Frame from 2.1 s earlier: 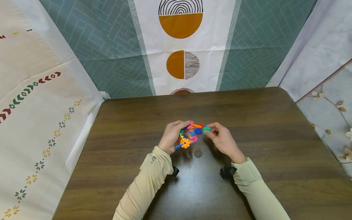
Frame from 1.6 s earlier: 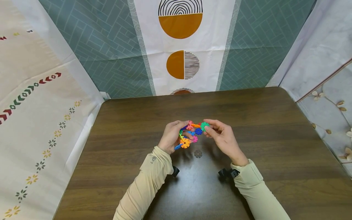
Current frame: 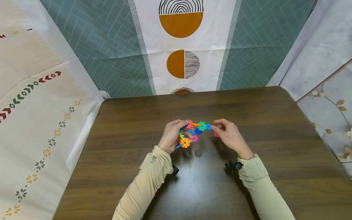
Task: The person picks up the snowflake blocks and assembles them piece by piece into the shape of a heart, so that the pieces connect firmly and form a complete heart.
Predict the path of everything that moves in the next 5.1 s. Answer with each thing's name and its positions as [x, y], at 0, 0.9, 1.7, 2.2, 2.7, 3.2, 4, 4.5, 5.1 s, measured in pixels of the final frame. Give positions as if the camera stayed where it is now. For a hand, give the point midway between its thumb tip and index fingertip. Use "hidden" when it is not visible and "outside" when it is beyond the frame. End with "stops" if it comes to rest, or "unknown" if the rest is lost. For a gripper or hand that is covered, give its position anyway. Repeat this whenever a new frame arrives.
pink snowflake block: [217, 134] [218, 132] [210, 126] stops
right hand: [211, 125] [216, 134] [210, 128] [209, 128] [209, 128] [208, 127] stops

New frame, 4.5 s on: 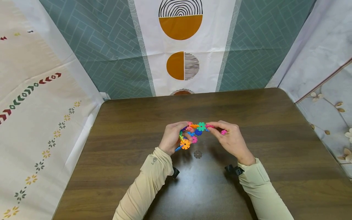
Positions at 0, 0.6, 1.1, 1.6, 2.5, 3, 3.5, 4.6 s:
multicolored snowflake block chain: [189, 127] [190, 128] [191, 121] [189, 115] [186, 114] [185, 115] stops
green snowflake block: [202, 126] [202, 127] [205, 123] [202, 121] [196, 123] stops
pink snowflake block: [210, 126] [210, 127] [213, 125] [209, 124] [201, 127] stops
pink snowflake block: [224, 132] [224, 132] [224, 132] [224, 132] [224, 132] [226, 133] [211, 132] [205, 131]
left hand: [189, 123] [190, 123] [183, 118] [197, 125] [196, 120] stops
right hand: [206, 128] [205, 130] [209, 127] [206, 127] [217, 130] [224, 133] [209, 130] [205, 129]

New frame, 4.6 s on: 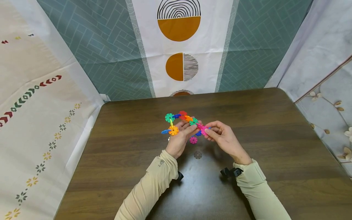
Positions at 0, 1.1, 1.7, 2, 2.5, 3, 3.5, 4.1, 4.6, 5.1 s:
multicolored snowflake block chain: [183, 116] [181, 117] [181, 112] [179, 112] [176, 112] [175, 112] [173, 112] [176, 111] stops
green snowflake block: [194, 122] [192, 122] [190, 119] [188, 119] [186, 119] [184, 119] [183, 118] stops
pink snowflake block: [199, 126] [198, 127] [195, 124] [193, 124] [191, 124] [189, 124] stops
pink snowflake block: [204, 131] [202, 130] [199, 129] [198, 129] [195, 128] [193, 128] [191, 127] [194, 128] [194, 127] [191, 126]
brown snowflake block: [197, 155] [197, 155] [197, 155] [197, 155] [197, 155] [198, 146] [199, 133] [198, 131] [197, 130] [195, 133]
right hand: [204, 129] [202, 129] [202, 131] [195, 144] [195, 152] [195, 147] [197, 136] [196, 135] [196, 135] [200, 129]

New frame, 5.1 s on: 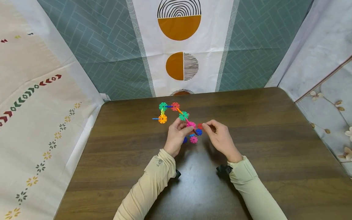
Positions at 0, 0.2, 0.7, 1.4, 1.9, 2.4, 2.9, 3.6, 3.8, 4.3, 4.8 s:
multicolored snowflake block chain: [175, 108] [176, 108] [180, 106] [181, 105] [173, 105] [173, 104] [173, 105] [191, 100] [181, 107] [167, 122] [164, 123]
green snowflake block: [184, 116] [184, 116] [187, 116] [187, 115] [180, 113] [181, 112] [182, 113] [195, 110] [186, 115] [173, 128] [169, 132]
pink snowflake block: [188, 122] [188, 122] [189, 122] [189, 121] [184, 119] [184, 119] [186, 119] [197, 116] [188, 122] [178, 131] [173, 138]
pink snowflake block: [191, 126] [191, 127] [192, 127] [191, 126] [188, 124] [188, 123] [190, 124] [198, 122] [192, 127] [182, 136] [177, 143]
brown snowflake block: [195, 133] [194, 133] [193, 134] [192, 133] [191, 130] [191, 130] [193, 130] [199, 127] [194, 132] [188, 140] [182, 149]
pink snowflake block: [194, 139] [194, 139] [192, 139] [200, 125] [196, 134] [194, 135] [195, 135] [201, 131] [198, 135] [193, 143] [185, 154]
left hand: [191, 122] [190, 121] [192, 123] [190, 122] [186, 120] [187, 120] [189, 121] [176, 111] [168, 104] [168, 105] [167, 107]
right hand: [201, 128] [197, 133] [192, 142] [196, 128] [195, 133] [193, 135] [194, 134] [197, 133] [194, 137] [192, 148] [205, 129]

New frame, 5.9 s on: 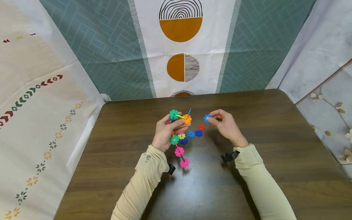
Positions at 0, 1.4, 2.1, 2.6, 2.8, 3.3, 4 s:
multicolored snowflake block chain: [175, 130] [177, 132] [176, 131] [176, 133] [174, 134] [175, 141] [174, 147]
green snowflake block: [174, 140] [176, 142] [176, 141] [176, 144] [175, 145] [180, 152] [181, 158]
pink snowflake block: [177, 146] [178, 149] [178, 147] [178, 150] [176, 151] [184, 157] [185, 164]
pink snowflake block: [179, 152] [180, 154] [181, 153] [180, 155] [178, 157] [186, 161] [190, 169]
brown snowflake block: [182, 158] [183, 160] [184, 159] [182, 161] [181, 163] [190, 165] [195, 176]
pink snowflake block: [185, 163] [184, 166] [186, 164] [184, 167] [182, 168] [192, 169] [199, 181]
light blue snowflake block: [208, 119] [199, 113] [197, 115] [198, 114] [197, 115] [194, 118] [188, 119]
right hand: [207, 118] [198, 110] [196, 113] [198, 111] [197, 112] [193, 116] [195, 134]

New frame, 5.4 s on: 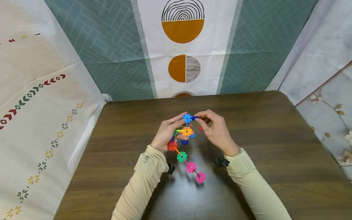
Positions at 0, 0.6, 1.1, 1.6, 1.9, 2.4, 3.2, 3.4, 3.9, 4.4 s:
red snowflake block: [201, 128] [201, 128] [201, 128] [201, 128] [201, 128] [202, 128] [205, 126] [205, 118] [201, 114] [201, 117]
right hand: [195, 120] [194, 121] [194, 121] [196, 119] [200, 120] [200, 125] [201, 127] [200, 120] [199, 112] [199, 113]

